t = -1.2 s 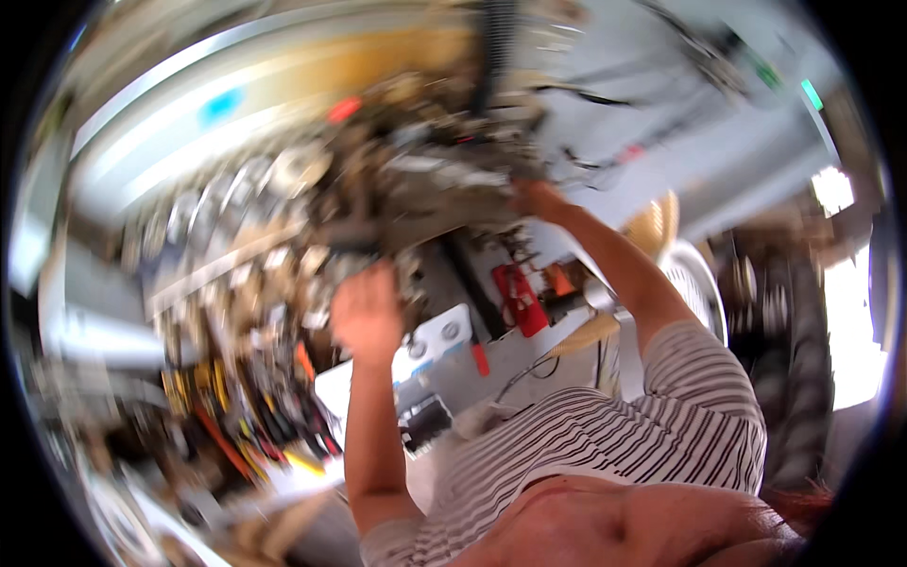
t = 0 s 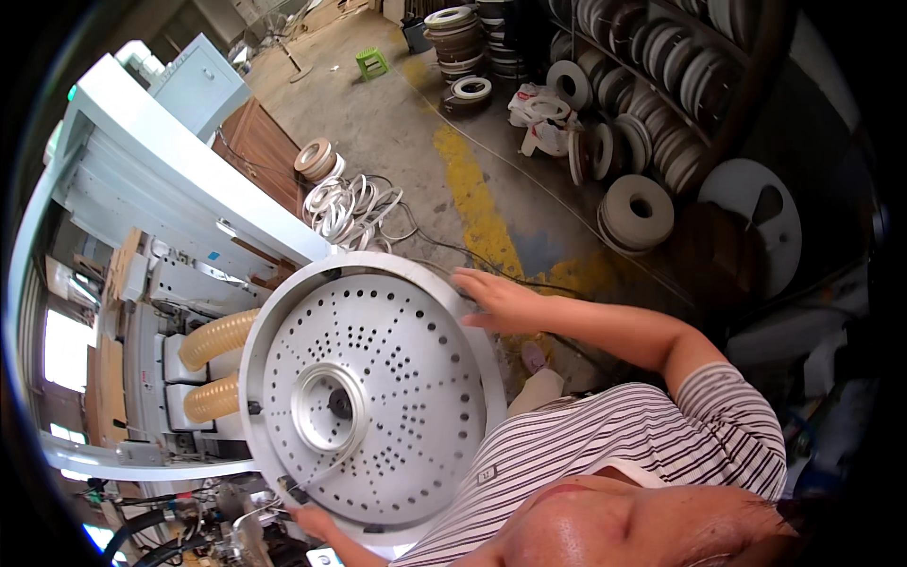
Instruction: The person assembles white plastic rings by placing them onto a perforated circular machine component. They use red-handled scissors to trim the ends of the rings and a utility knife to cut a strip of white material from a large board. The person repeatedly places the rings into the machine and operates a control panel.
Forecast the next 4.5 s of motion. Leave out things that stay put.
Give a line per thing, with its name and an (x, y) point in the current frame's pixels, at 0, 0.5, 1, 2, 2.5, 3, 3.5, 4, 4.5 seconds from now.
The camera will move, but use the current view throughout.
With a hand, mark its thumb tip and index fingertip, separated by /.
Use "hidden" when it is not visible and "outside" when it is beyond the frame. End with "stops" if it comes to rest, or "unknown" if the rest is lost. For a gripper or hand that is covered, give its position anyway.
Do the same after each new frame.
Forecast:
left hand: (301, 511)/(283, 507) (303, 527)/(289, 546) (315, 250)/(294, 266) (281, 92)/(269, 99) (232, 73)/(225, 67) (227, 77)/(221, 64) unknown
right hand: (467, 320)/(455, 280) (516, 207)/(502, 196) (479, 123)/(480, 127) (383, 90)/(388, 91) (278, 84)/(279, 87) (210, 81)/(208, 84) (180, 100)/(177, 104) stops

